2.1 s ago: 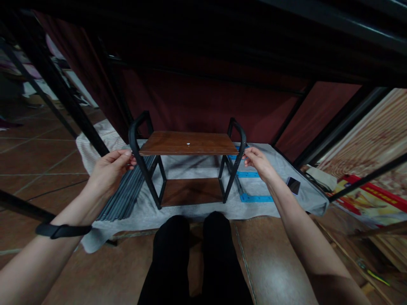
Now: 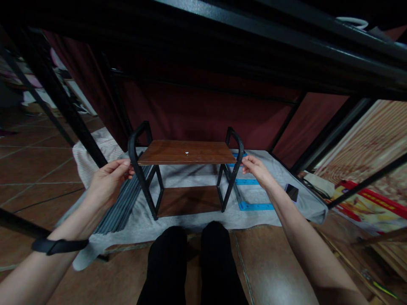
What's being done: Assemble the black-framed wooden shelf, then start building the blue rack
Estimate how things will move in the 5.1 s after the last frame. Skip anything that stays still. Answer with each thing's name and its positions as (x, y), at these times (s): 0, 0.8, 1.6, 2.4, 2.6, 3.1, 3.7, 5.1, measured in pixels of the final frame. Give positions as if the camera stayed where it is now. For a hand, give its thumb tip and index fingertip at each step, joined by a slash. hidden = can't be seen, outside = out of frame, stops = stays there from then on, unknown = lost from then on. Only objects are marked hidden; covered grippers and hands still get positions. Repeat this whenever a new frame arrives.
left hand: (133, 164)/(132, 162) (147, 200)/(145, 196) (154, 216)/(153, 217) stops
right hand: (241, 159)/(243, 163) (234, 205)/(233, 206) (227, 208)/(226, 212) stops

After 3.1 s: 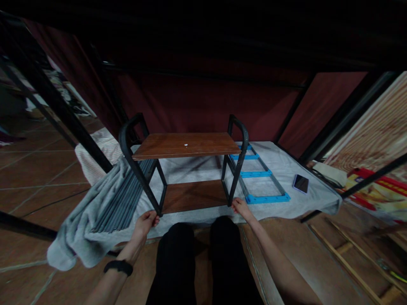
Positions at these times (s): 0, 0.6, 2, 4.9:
left hand: (159, 212)/(157, 214) (159, 212)/(157, 213) (159, 212)/(157, 214) (162, 191)/(161, 194)

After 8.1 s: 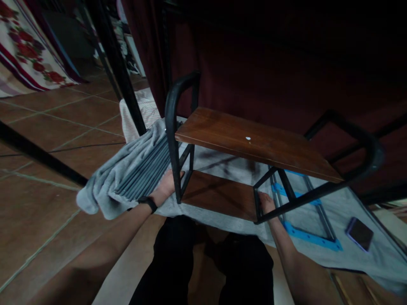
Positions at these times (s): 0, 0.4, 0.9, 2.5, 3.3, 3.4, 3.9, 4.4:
black-framed wooden shelf: (244, 154) (240, 154) (236, 153) (233, 151) (240, 152) (243, 152) stops
left hand: (183, 176)/(185, 176) (189, 168)/(187, 170) (191, 170)/(190, 174) (190, 170)/(189, 172) (189, 172)/(188, 173) (184, 177)/(184, 175) (177, 195)/(177, 196) (177, 198)/(177, 198)
right hand: (261, 194)/(257, 196) (261, 192)/(257, 194) (259, 190)/(257, 196) (259, 187)/(258, 190) (261, 193)/(263, 199) (264, 203)/(264, 207) (263, 218)/(261, 222) (261, 218)/(261, 221)

